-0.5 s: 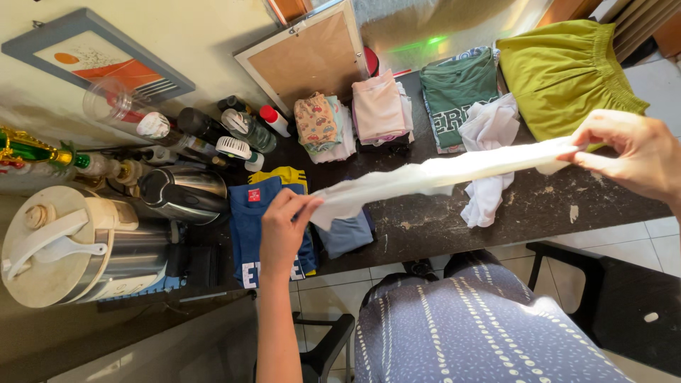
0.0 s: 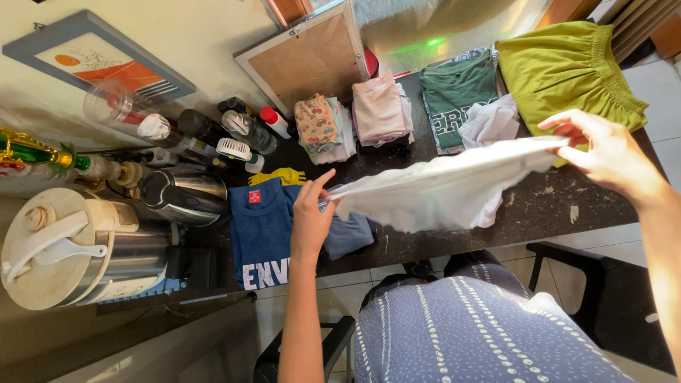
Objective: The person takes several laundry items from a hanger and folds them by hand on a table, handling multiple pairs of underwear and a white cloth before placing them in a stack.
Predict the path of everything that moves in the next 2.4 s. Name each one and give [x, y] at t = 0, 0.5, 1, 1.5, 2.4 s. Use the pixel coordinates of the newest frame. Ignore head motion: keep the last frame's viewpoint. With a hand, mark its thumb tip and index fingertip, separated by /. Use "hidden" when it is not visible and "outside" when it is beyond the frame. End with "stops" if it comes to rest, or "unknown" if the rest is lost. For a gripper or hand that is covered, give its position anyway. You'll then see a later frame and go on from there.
left hand: [341, 200]/[335, 178] [366, 238]/[362, 231] [361, 216]/[360, 212] [352, 186]/[349, 176] [429, 209]/[425, 183]
right hand: [560, 151]/[549, 132] [543, 206]/[535, 195] [525, 186]/[523, 181] [503, 144]/[507, 132] [455, 193]/[438, 168]

